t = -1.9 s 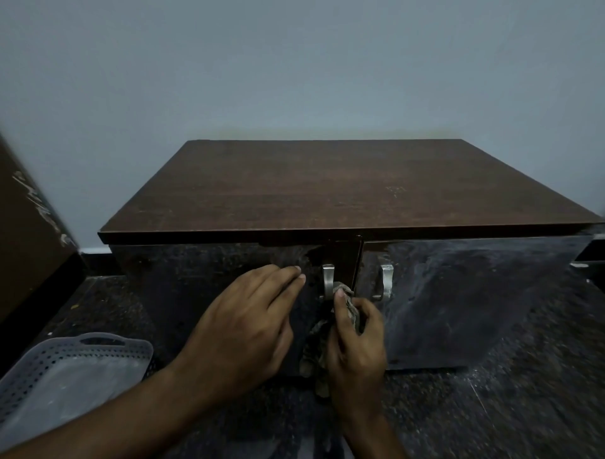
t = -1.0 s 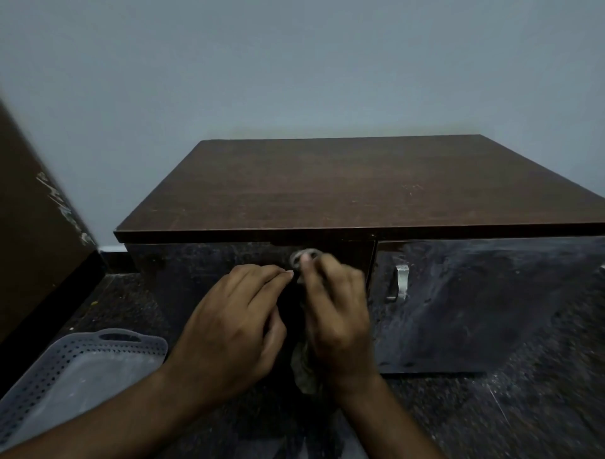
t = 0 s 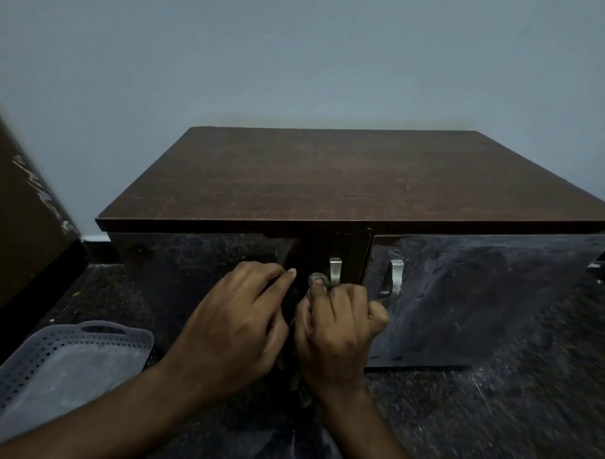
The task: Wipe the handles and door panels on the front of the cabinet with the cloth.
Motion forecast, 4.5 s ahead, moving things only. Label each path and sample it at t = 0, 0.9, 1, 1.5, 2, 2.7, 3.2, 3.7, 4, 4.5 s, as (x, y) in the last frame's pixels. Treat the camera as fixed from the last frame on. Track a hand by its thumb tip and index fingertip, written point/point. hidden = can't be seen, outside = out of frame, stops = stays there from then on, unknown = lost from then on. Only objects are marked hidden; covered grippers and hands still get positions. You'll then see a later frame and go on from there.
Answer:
checked cloth: (316, 281) (304, 365) (321, 359) (336, 332) (338, 336) (330, 359) (329, 279) (319, 363) (324, 360) (334, 340)
left hand: (277, 306)/(286, 271) (275, 306)/(285, 271) (277, 308)/(286, 273) (288, 310)/(298, 274) (299, 319)/(317, 269) (296, 320)/(314, 269) (288, 316)/(309, 268) (295, 318)/(311, 268) stops
right hand: (318, 289)/(320, 280) (329, 319)/(330, 304) (343, 309)/(350, 300) (358, 301)/(361, 273) (363, 291)/(367, 264) (355, 284)/(352, 277) (336, 284)/(332, 272) (343, 265)/(338, 261) (341, 304)/(343, 297) (361, 282)/(366, 274)

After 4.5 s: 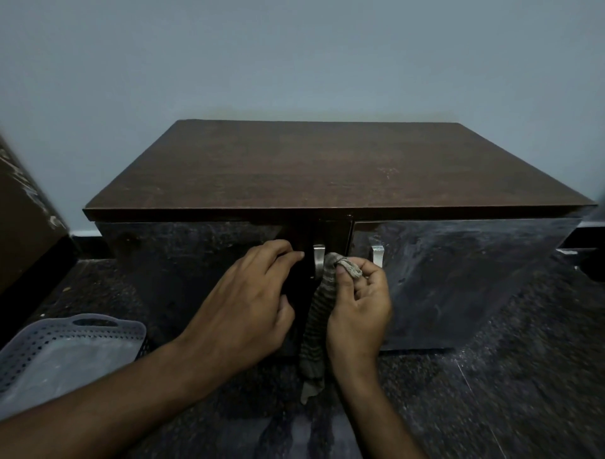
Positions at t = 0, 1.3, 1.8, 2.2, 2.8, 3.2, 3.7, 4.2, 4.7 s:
checked cloth: (318, 322) (313, 331) (305, 266) (306, 292) (322, 282) (348, 247) (349, 243) (355, 296) (355, 322)
left hand: (282, 301)/(296, 254) (285, 301)/(298, 256) (282, 296)/(294, 259) (283, 295)/(293, 257) (286, 301)/(294, 259) (299, 299)/(297, 267) (310, 284)/(310, 264) (319, 282)/(331, 243) (322, 269)/(348, 224)
right hand: (344, 267)/(347, 259) (321, 288)/(324, 276) (322, 271)/(320, 261) (316, 300)/(311, 297) (333, 285)/(330, 276) (361, 258)/(358, 251) (362, 255)/(362, 244) (396, 235)/(395, 233) (378, 246)/(377, 239)

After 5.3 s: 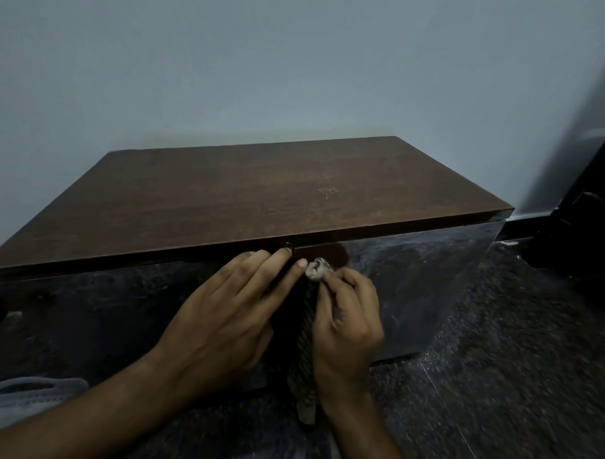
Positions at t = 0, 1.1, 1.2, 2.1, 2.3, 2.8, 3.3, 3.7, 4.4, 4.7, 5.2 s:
checked cloth: (304, 341) (317, 354) (316, 353) (324, 362) (310, 365) (289, 371) (283, 386) (287, 381) (325, 336) (335, 290) (314, 366)
left hand: (260, 316)/(292, 261) (265, 317)/(293, 263) (264, 319)/(293, 264) (260, 323)/(292, 265) (260, 322)/(291, 264) (252, 319)/(295, 261) (256, 326)/(297, 263) stops
right hand: (330, 282)/(329, 272) (328, 298)/(329, 285) (328, 304)/(327, 287) (345, 315)/(336, 303) (323, 320)/(323, 309) (307, 328)/(302, 313) (305, 314)/(304, 307) (306, 309)/(304, 306) (357, 274)/(363, 266) (341, 302)/(337, 298) (338, 307)/(335, 292)

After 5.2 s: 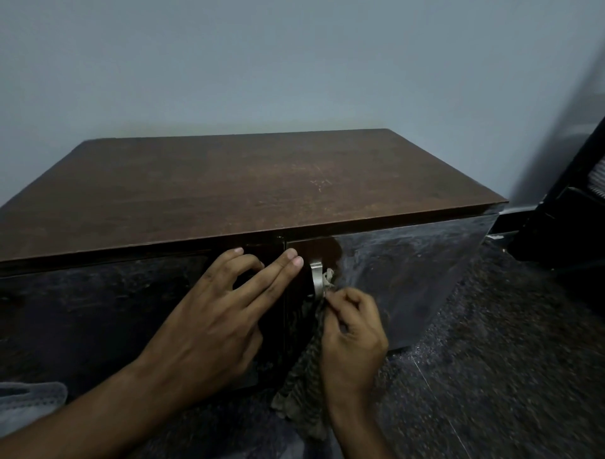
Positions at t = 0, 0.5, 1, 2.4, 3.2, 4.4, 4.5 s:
checked cloth: (307, 364) (317, 347) (302, 354) (315, 343) (314, 344) (315, 354) (315, 351)
right hand: (331, 303)/(328, 288) (330, 301)/(326, 286) (322, 305)/(328, 302) (334, 256)/(333, 249) (328, 287)/(328, 280) (334, 275)/(336, 271) (333, 266)/(336, 262)

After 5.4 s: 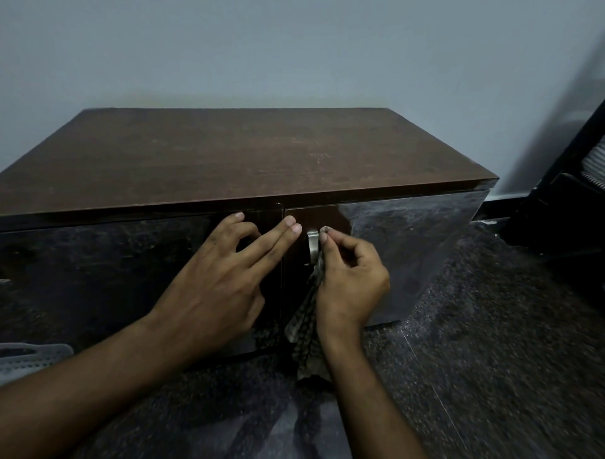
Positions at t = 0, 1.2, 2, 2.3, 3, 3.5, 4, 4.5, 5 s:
checked cloth: (307, 317) (285, 307) (247, 311) (236, 331) (216, 308) (235, 296) (231, 313) (263, 295) (250, 323)
left hand: (251, 289)/(288, 223) (249, 279)/(267, 242) (199, 268)/(212, 237) (194, 266)/(204, 239) (203, 247)/(203, 239) (242, 280)/(226, 270) (231, 254)/(231, 265) (242, 278)/(248, 266) (233, 285)/(242, 280)
right hand: (328, 235)/(330, 232) (303, 248)/(311, 220) (261, 232)/(266, 220) (243, 235)/(236, 222) (243, 242)/(237, 239) (240, 216)/(253, 212) (250, 280)/(244, 270) (288, 253)/(295, 226) (279, 266)/(278, 243)

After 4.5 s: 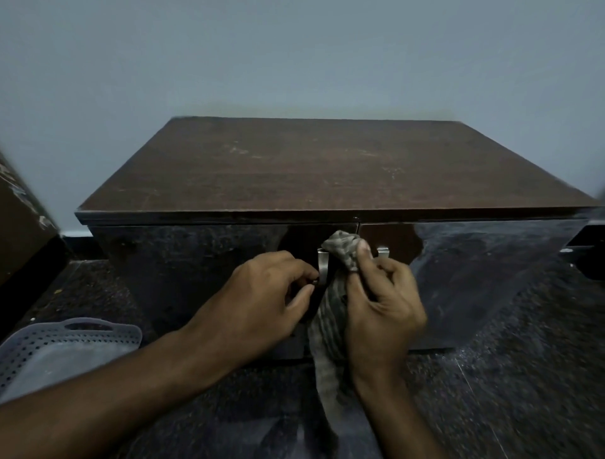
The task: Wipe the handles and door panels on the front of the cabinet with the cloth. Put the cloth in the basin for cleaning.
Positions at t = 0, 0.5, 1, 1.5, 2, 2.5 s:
checked cloth: (331, 308) (314, 333) (315, 329) (240, 365) (51, 431) (28, 400)
left hand: (315, 289)/(319, 277) (302, 294)/(309, 289) (292, 364)/(296, 352) (216, 367)/(224, 343) (11, 439)/(13, 423) (13, 408)/(4, 387)
right hand: (358, 268)/(369, 242) (345, 279)/(347, 256) (330, 290)/(333, 286) (249, 325)/(225, 330) (39, 409)/(40, 412) (19, 390)/(37, 390)

